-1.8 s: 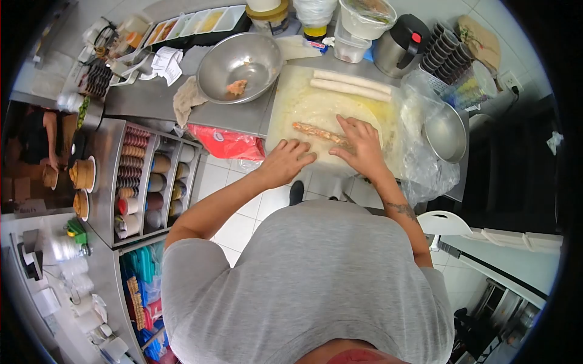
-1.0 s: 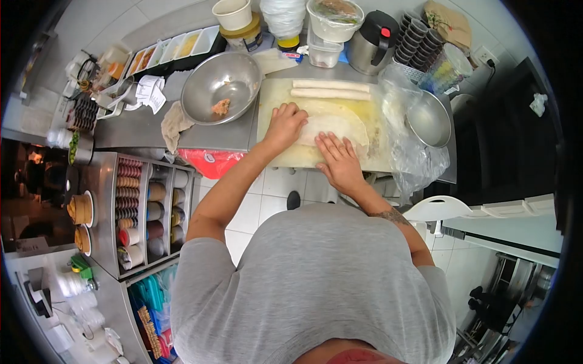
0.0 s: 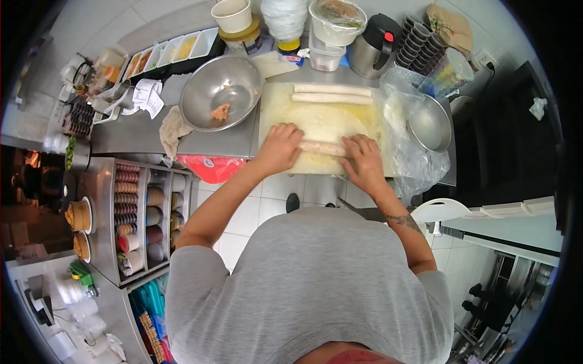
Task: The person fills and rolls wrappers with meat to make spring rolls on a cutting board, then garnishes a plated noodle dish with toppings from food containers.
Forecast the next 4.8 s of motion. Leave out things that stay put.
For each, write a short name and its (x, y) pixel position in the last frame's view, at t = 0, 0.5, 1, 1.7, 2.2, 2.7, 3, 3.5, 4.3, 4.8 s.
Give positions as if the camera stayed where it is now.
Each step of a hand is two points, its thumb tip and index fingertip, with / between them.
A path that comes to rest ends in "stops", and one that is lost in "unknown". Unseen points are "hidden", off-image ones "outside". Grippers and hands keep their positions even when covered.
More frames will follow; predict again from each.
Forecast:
spring roll wrapper with meat filling: (322, 147) (323, 150) (320, 149) (322, 149) (319, 149) (328, 145) (323, 144) (328, 145) (323, 139) (321, 135)
left hand: (299, 151)/(303, 137) (315, 156)/(320, 146) (298, 155)/(302, 142) (298, 155)/(303, 143) (304, 156)/(305, 143) (312, 146)/(315, 140) (311, 141)/(314, 140) (313, 150)/(323, 140) (302, 141)/(315, 131) (301, 139)/(311, 126)
right hand: (344, 161)/(345, 141) (329, 159)/(328, 145) (341, 167)/(341, 147) (343, 164)/(342, 147) (333, 160)/(332, 142) (344, 148)/(344, 142) (342, 154)/(335, 141) (348, 154)/(343, 141) (331, 147)/(323, 131) (326, 140)/(319, 125)

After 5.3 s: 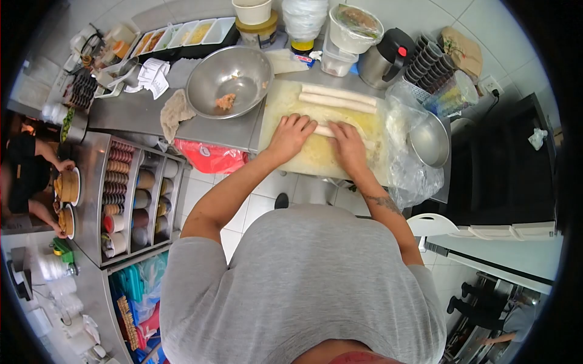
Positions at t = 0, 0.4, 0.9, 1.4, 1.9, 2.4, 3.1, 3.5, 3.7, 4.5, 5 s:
spring roll wrapper with meat filling: (326, 132) (326, 130) (330, 127) (327, 122) (326, 116) (328, 125) (336, 120) (355, 116) (364, 122) (406, 142) (424, 150)
left hand: (302, 135)/(315, 123) (300, 133)/(314, 122) (301, 130)/(317, 119) (302, 119)/(316, 108) (306, 117)/(314, 108) (305, 126)/(314, 116) (309, 122)/(314, 112) (358, 112)/(358, 98) (371, 110)/(366, 102) (414, 103)/(422, 103) (423, 137)/(428, 140)
right hand: (332, 137)/(331, 125) (342, 139)/(339, 124) (347, 137)/(346, 124) (346, 134)/(340, 119) (347, 128)/(338, 113) (343, 138)/(333, 123) (320, 126)/(325, 116) (334, 108)/(340, 102) (342, 112)/(344, 103) (386, 124)/(386, 138) (411, 135)/(407, 142)

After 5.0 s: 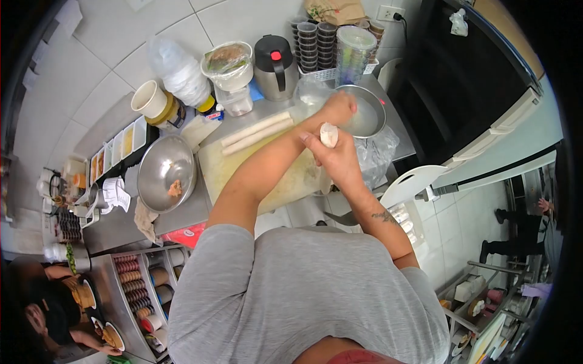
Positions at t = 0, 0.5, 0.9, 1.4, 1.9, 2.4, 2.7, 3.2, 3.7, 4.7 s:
spring roll wrapper with meat filling: (328, 139) (290, 138) (261, 153) (255, 163) (260, 163) (276, 149) (286, 148) (326, 160) (311, 155) (252, 167)
left hand: (348, 114)/(354, 113) (267, 134)/(286, 117) (235, 154)/(249, 132) (236, 160)/(248, 145) (252, 139)/(244, 134) (266, 137)/(272, 123) (269, 122)/(275, 110) (338, 129)/(344, 127) (289, 136)/(308, 133) (235, 160)/(241, 143)
right hand: (304, 137)/(309, 144) (268, 123)/(271, 129) (240, 137)/(240, 139) (235, 149)/(239, 153) (243, 153)/(246, 155) (257, 123)/(260, 128) (268, 129)/(271, 134) (295, 160)/(317, 166) (285, 134)/(299, 144) (246, 180)/(242, 169)

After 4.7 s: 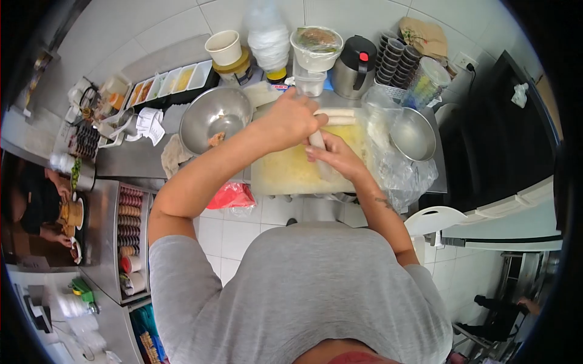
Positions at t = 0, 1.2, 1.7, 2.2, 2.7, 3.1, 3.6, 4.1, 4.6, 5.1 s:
spring roll wrapper with meat filling: (317, 143) (317, 140) (324, 141) (343, 138) (381, 150) (402, 154) (385, 136) (343, 140) (346, 141) (346, 149)
left hand: (304, 130)/(317, 117) (301, 135)/(316, 118) (312, 147)/(325, 136) (318, 145)/(342, 136) (379, 121)/(399, 120) (402, 138)/(404, 143) (376, 131)/(394, 128) (315, 134)/(348, 127) (315, 130)/(347, 124) (349, 132)/(353, 126)
right hand: (307, 152)/(304, 142) (296, 139)/(302, 138) (304, 143)/(308, 139) (322, 132)/(329, 144) (363, 140)/(364, 150) (391, 136)/(391, 151) (375, 117)/(373, 124) (331, 127)/(336, 135) (333, 130)/(336, 135) (324, 143)/(329, 142)

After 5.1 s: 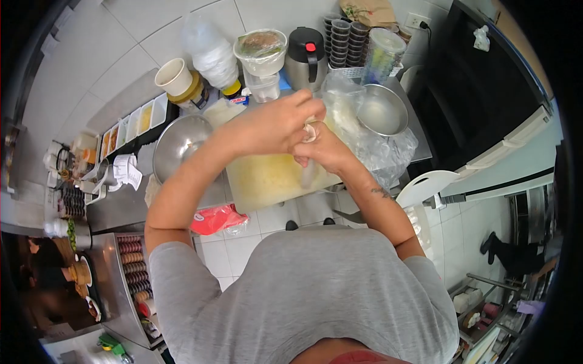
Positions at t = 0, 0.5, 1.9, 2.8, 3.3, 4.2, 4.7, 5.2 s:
spring roll wrapper with meat filling: (310, 150) (311, 151) (364, 138) (290, 156) (285, 153) (268, 159) stops
left hand: (308, 133)/(310, 125) (299, 132)/(309, 126) (343, 120)/(364, 118) (272, 168)/(275, 155) (263, 169)/(263, 154) (260, 167)/(257, 154) (254, 172)/(255, 160) (357, 136)/(355, 122)
right hand: (287, 150)/(292, 148) (292, 138)/(294, 138) (343, 120)/(350, 134) (311, 159)/(306, 144) (307, 150)/(303, 139) (280, 162)/(272, 148) (279, 164)/(272, 153) (275, 162)/(273, 153)

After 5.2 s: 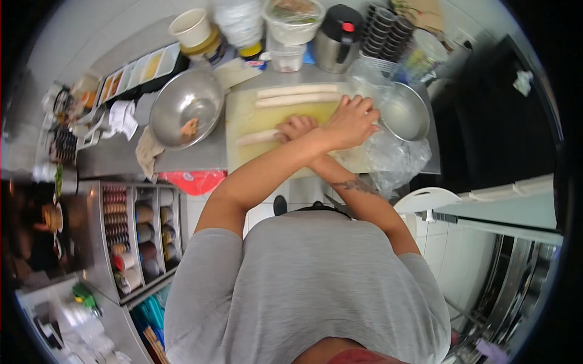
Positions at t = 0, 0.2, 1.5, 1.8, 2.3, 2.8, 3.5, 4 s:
spring roll wrapper with meat filling: (276, 135) (278, 135) (280, 135) (279, 135) (274, 128) (275, 126) (294, 92) (292, 93)
left hand: (375, 132)/(376, 117) (399, 146)/(393, 130) (274, 141)/(274, 132) (276, 143)/(278, 136) (261, 137)/(260, 125) (266, 136)/(267, 122) (279, 102)/(284, 88) (253, 100)/(252, 91)
right hand: (281, 137)/(280, 127) (280, 131)/(281, 130) (284, 138)/(283, 131) (289, 136)/(291, 123) (285, 126)/(283, 115) (280, 133)/(277, 119) (309, 98)/(303, 85) (291, 100)/(289, 85)

